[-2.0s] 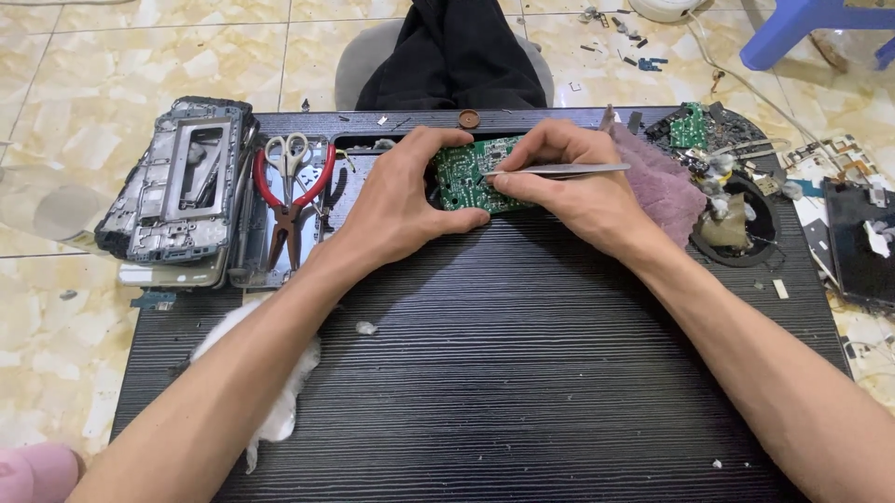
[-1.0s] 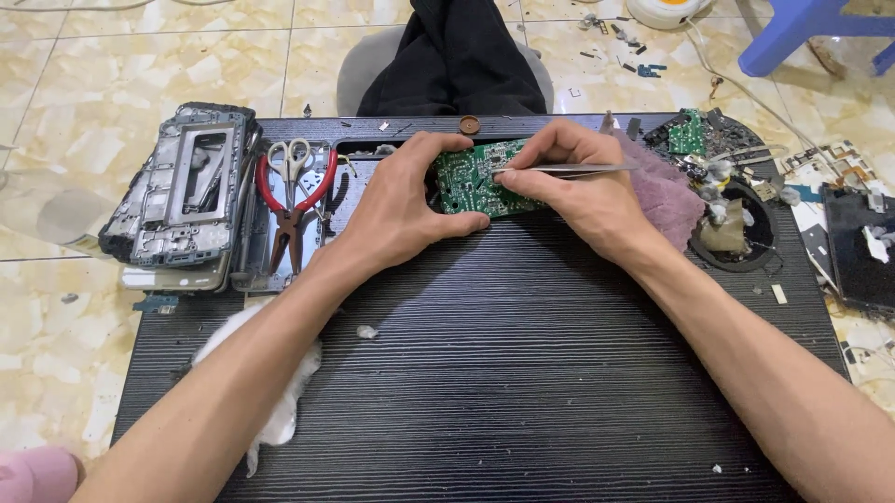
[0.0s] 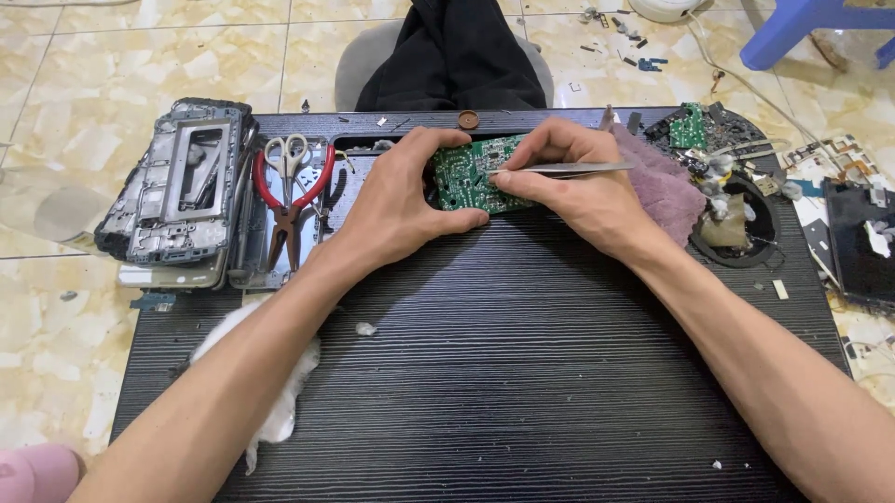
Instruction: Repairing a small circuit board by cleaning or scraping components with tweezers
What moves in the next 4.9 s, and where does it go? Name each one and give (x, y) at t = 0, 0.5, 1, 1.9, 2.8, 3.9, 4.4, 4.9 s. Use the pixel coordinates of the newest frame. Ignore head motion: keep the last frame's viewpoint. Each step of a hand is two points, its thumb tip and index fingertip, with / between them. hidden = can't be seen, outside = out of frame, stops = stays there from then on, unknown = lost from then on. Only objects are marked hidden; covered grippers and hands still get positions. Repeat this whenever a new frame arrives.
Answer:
right hand: (495, 179)/(506, 158) (497, 183)/(508, 165) (500, 179)/(510, 162) (499, 178)/(510, 161) (500, 158)/(518, 136) (500, 164)/(517, 149) (503, 170)/(516, 157) (496, 171)/(510, 153)

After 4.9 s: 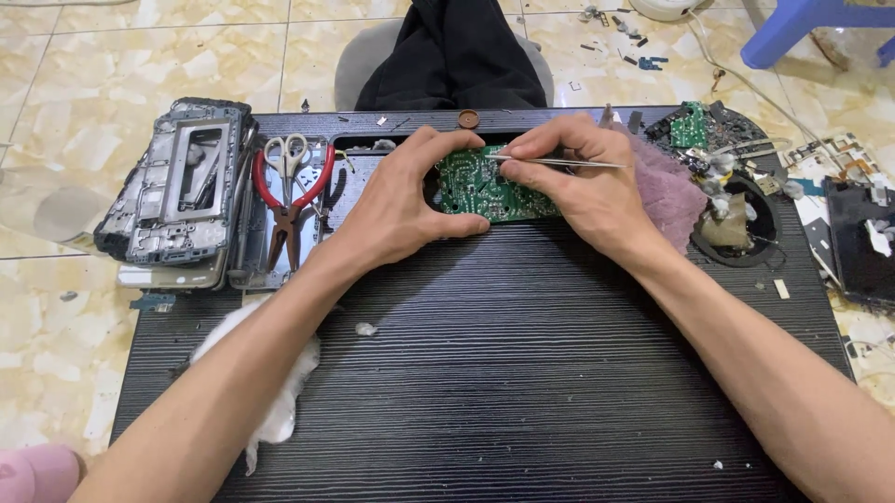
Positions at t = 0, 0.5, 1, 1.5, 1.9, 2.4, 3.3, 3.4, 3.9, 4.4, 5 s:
metal tweezers: (558, 162) (567, 152) (569, 152) (565, 156) (571, 151) (573, 148) (574, 155) (570, 153) (571, 156) (577, 158) (584, 158)
right hand: (496, 170)/(510, 152) (499, 161)/(517, 147) (500, 161)/(519, 153) (495, 168)/(512, 156) (502, 160)/(523, 151) (504, 156)/(524, 148) (501, 178)/(522, 166) (504, 172)/(522, 160) (504, 177)/(520, 165) (503, 183)/(526, 172) (511, 188)/(533, 175)

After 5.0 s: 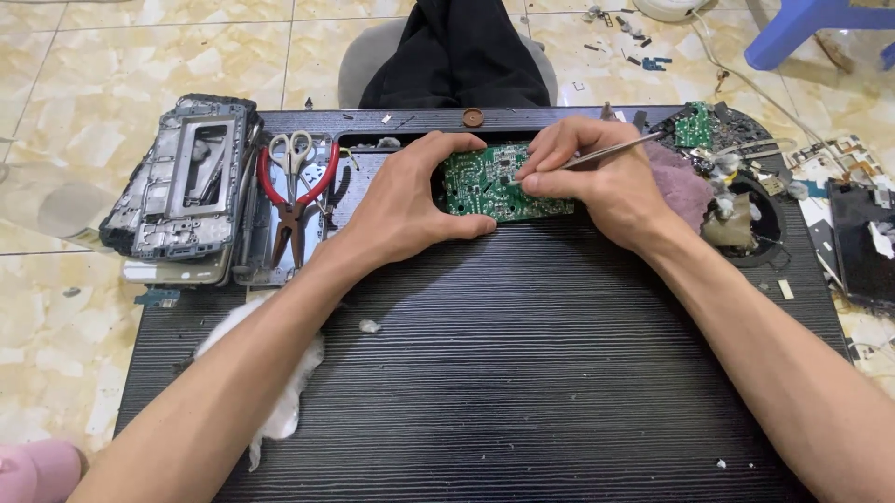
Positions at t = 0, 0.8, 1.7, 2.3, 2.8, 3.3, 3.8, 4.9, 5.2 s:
green circuit board: (505, 182) (491, 167) stops
metal tweezers: (589, 156) (571, 172) (562, 175) (568, 168) (557, 174) (557, 175) (551, 181) (563, 174) (562, 176)
left hand: (492, 225)/(483, 142) (492, 216)/(459, 145) stops
right hand: (516, 186)/(538, 174) (504, 198)/(523, 182) (501, 197)/(520, 184) (501, 193)/(519, 179) (499, 195)/(518, 180) stops

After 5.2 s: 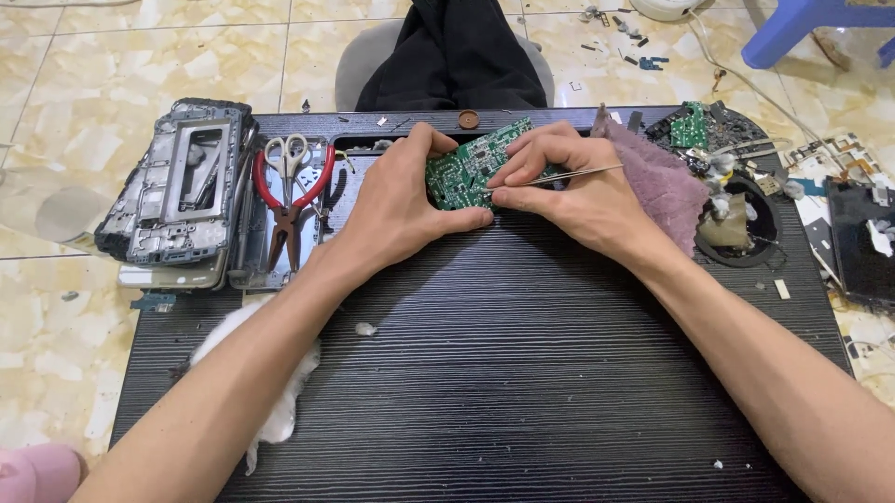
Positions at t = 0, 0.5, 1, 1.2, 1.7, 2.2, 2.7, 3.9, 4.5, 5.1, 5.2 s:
left hand: (490, 219)/(452, 151) (490, 221)/(452, 151) (489, 221)/(451, 151) (490, 221)/(452, 150) (490, 221)/(452, 149) (478, 224)/(459, 140) (460, 189)/(459, 137) (454, 184)/(459, 132) (438, 162)/(462, 134) stops

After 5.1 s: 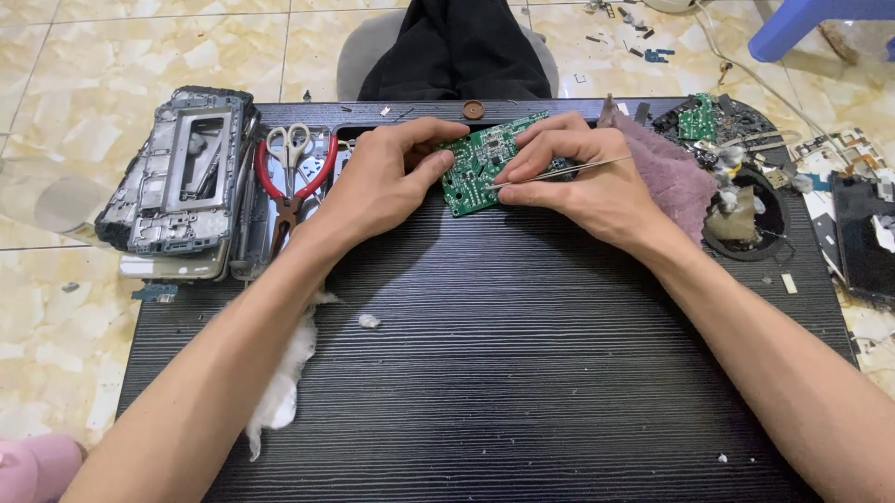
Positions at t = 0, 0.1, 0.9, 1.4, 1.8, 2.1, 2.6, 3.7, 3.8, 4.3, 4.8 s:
metal tweezers: (564, 170) (564, 169) (551, 174) (552, 167) (546, 172) (550, 170) (544, 173) (551, 166) (551, 166) (552, 163) (565, 156)
right hand: (496, 197)/(511, 176) (496, 193)/(510, 174) (493, 197)/(498, 176) (493, 186)/(497, 166) (495, 192)/(497, 171) (495, 194)/(497, 172) (495, 191)/(497, 174) (493, 188)/(493, 169) (492, 190)/(492, 170) (493, 191)/(494, 171) (497, 183)/(501, 164)

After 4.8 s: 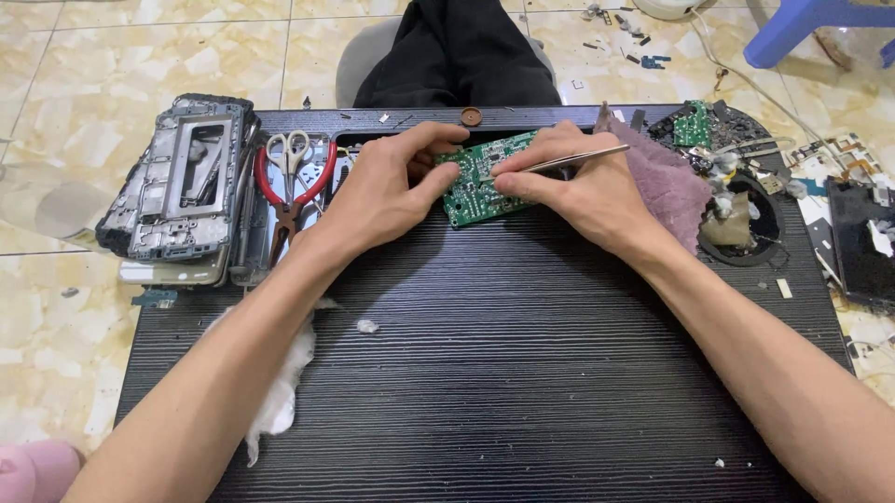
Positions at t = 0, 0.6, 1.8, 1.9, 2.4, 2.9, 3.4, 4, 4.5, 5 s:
left hand: (452, 167)/(467, 130) (483, 232)/(458, 151) (488, 236)/(468, 157) stops
right hand: (494, 189)/(498, 170) (509, 168)/(530, 146) (496, 187)/(523, 175) (498, 185)/(522, 173) (495, 182)/(519, 171) (503, 165)/(514, 147) (501, 163)/(512, 150) (500, 169)/(509, 154) (498, 172)/(508, 158) (506, 162)/(514, 152)

